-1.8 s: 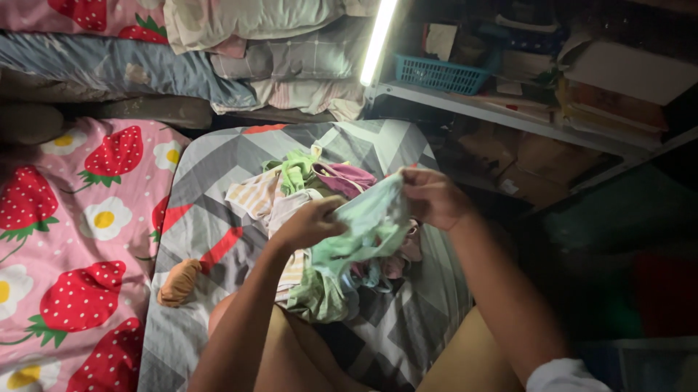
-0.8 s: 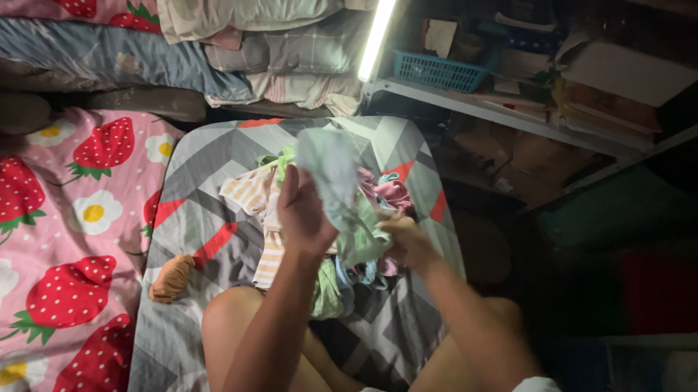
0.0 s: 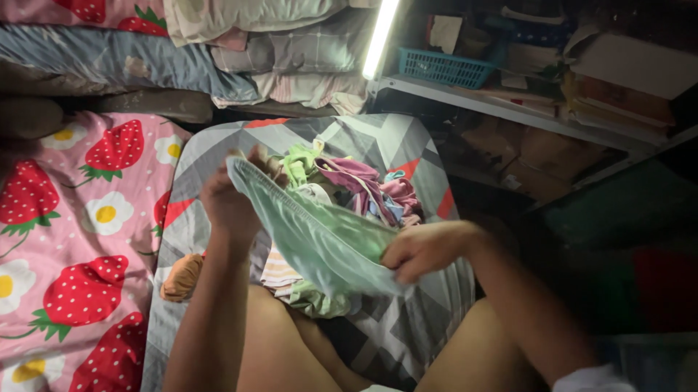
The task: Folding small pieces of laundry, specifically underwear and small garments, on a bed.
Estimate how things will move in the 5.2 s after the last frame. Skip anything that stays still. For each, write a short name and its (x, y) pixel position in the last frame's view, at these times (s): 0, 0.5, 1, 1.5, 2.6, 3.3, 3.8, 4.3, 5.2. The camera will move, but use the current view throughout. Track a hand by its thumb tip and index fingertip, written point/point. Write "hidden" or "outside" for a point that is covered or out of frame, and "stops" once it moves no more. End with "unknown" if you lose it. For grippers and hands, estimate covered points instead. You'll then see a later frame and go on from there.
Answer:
mint green underwear: (316, 240) (352, 214) (353, 180) (352, 172) (351, 221) (347, 218) (348, 215) (350, 205) (341, 205)
left hand: (228, 177)/(236, 174) (280, 199)/(281, 193) (265, 166)/(263, 163) (269, 182)/(274, 174) (293, 268)/(290, 258) (292, 246)/(283, 232) (339, 252)/(344, 236) (338, 223)/(335, 223) (352, 222)/(341, 218)
right hand: (408, 287)/(399, 283) (430, 211)/(418, 206) (434, 160)/(439, 153) (428, 157)/(438, 151) (427, 243)/(420, 232) (408, 220)/(406, 212) (377, 245)/(370, 233) (372, 234)/(368, 222) (366, 219)/(361, 211)

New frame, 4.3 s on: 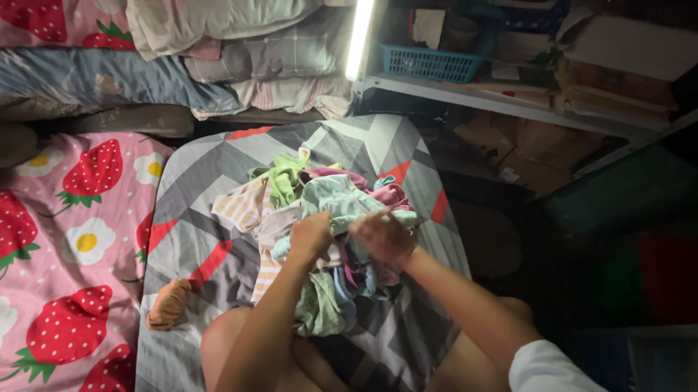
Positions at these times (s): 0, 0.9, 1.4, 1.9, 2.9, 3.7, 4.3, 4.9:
mint green underwear: (340, 205) (331, 205) (344, 210) (343, 223) (347, 204) (342, 196) (336, 214) (350, 210)
left hand: (329, 223)/(328, 224) (343, 221)/(333, 218) (343, 216)/(331, 210) (345, 232)/(335, 228) (337, 201)/(339, 201) (342, 214)/(345, 197) (347, 232)/(321, 219) (336, 224)/(339, 216)
right hand: (363, 232)/(357, 220) (357, 217)/(351, 210) (363, 222)/(356, 213) (354, 223)/(364, 214) (354, 193)/(356, 188) (356, 210)/(355, 208) (357, 214)/(354, 208) (352, 210)/(357, 208)

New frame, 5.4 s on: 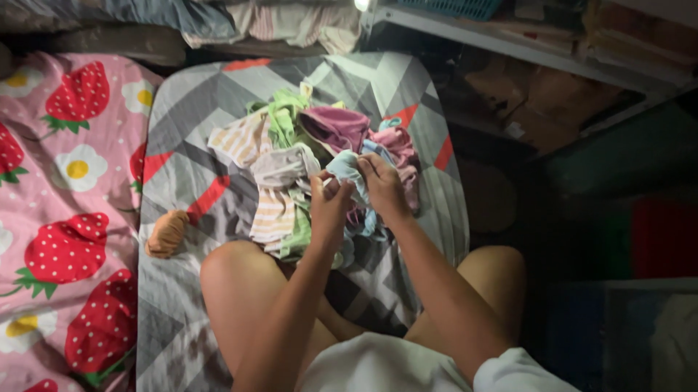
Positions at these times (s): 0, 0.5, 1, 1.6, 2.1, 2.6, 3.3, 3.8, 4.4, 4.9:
mint green underwear: (346, 170) (341, 173) (366, 186) (356, 192) (358, 195) (370, 180) (346, 189) (344, 196) (350, 202) (319, 204)
left hand: (349, 181)/(338, 172) (326, 171)/(305, 160) (353, 199)/(339, 177) (323, 176)/(340, 171) (323, 179)/(325, 181) (331, 177)/(324, 171) (306, 171)/(321, 168) (324, 192)/(307, 166) (322, 180)/(331, 182) (305, 185)/(310, 180)
right hand: (361, 158)/(358, 163) (350, 183)/(363, 170) (375, 186)/(386, 166) (380, 178)/(360, 175) (360, 188)/(351, 171) (388, 166)/(390, 156) (366, 190)/(364, 171) (371, 183)/(352, 178) (359, 184)/(358, 190) (344, 179)/(333, 186)

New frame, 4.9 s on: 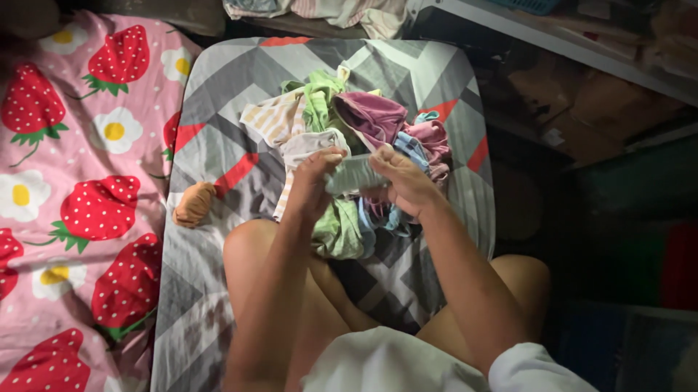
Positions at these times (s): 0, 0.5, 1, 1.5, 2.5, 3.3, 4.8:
mint green underwear: (354, 175) (297, 152) (171, 172) (184, 157) stops
plum purple garment: (370, 117) (370, 117) (380, 131) (374, 151) (390, 173) (395, 216) (401, 194)
left hand: (334, 159)/(339, 154) (283, 166)/(285, 147) (182, 181)/(151, 180) (341, 159)/(317, 126) (357, 125)/(346, 127) (383, 169)/(379, 162) (383, 194)/(386, 203)
right hand: (375, 157)/(363, 163) (361, 164)/(352, 151) (395, 123)/(418, 115) (402, 172)/(406, 149) (405, 203)/(425, 146) (405, 188)/(407, 183) (426, 137)/(423, 148)

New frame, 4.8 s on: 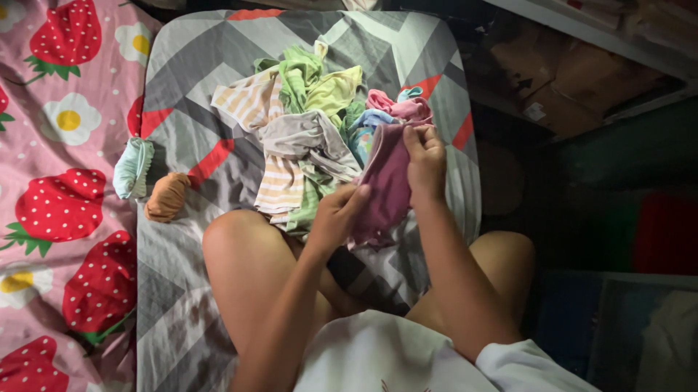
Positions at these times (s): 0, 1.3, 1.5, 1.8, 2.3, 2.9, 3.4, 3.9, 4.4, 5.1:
plum purple garment: (384, 187) (369, 200) (366, 190) (362, 200) (385, 200) (354, 205) (327, 205) (288, 141) (182, 7) (189, 43)
light grey underwear: (305, 138) (305, 138) (305, 138) (305, 138) (305, 138) (305, 138) (305, 138) (305, 138) (305, 138) (279, 44)
left hand: (365, 189)/(369, 197) (316, 151)/(321, 149) (324, 161)/(353, 158) (335, 158)/(345, 163) (373, 193)/(365, 186) (323, 196)/(348, 190) (307, 195)/(340, 187) (269, 154)/(276, 158) (154, 5)/(176, 19) (293, 109)/(272, 96)
right hand: (410, 125)/(406, 137) (375, 156)/(375, 149) (367, 148)/(369, 146) (365, 146)/(364, 156) (408, 182)/(373, 177) (379, 181)/(378, 203) (352, 197)/(351, 175) (353, 149)/(339, 143) (383, 148)/(375, 158) (351, 150)/(357, 134)

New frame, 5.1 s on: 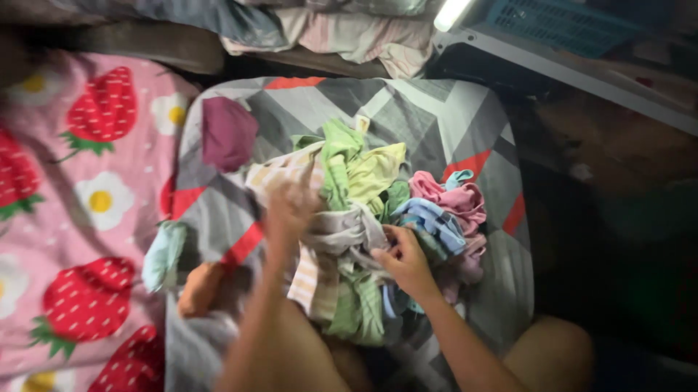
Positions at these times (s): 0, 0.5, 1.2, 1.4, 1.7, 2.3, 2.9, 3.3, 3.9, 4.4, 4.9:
light grey underwear: (347, 232) (404, 282) outside outside (370, 387) outside stops
light blue towel with checkered trim: (431, 222) (431, 222) (431, 222) (431, 222) (399, 258) (387, 318) (394, 293) (388, 270) (406, 221) (414, 157) (374, 73)
teal patterned underwear: (425, 248) (425, 248) (425, 248) (425, 248) (411, 269) (458, 357) (470, 387) stops
left hand: (311, 198)/(288, 183) (335, 254)/(335, 239) (334, 253)/(338, 261) (204, 269)/(230, 275) (294, 300)/(278, 301) (392, 261)/(401, 250) (364, 266)/(372, 263) (339, 234)/(309, 198) (344, 193)/(354, 137) (339, 107)/(333, 71) (266, 52)/(250, 33)
right hand: (376, 250)/(381, 231) (434, 226)/(427, 228) (375, 296)/(374, 281) (380, 273)/(388, 268) (396, 284)/(389, 285) (368, 377)/(364, 351) (458, 267)/(439, 240) (471, 233)/(433, 226) (536, 162)/(538, 134) (525, 119)/(530, 84) (512, 47)/(519, 40)

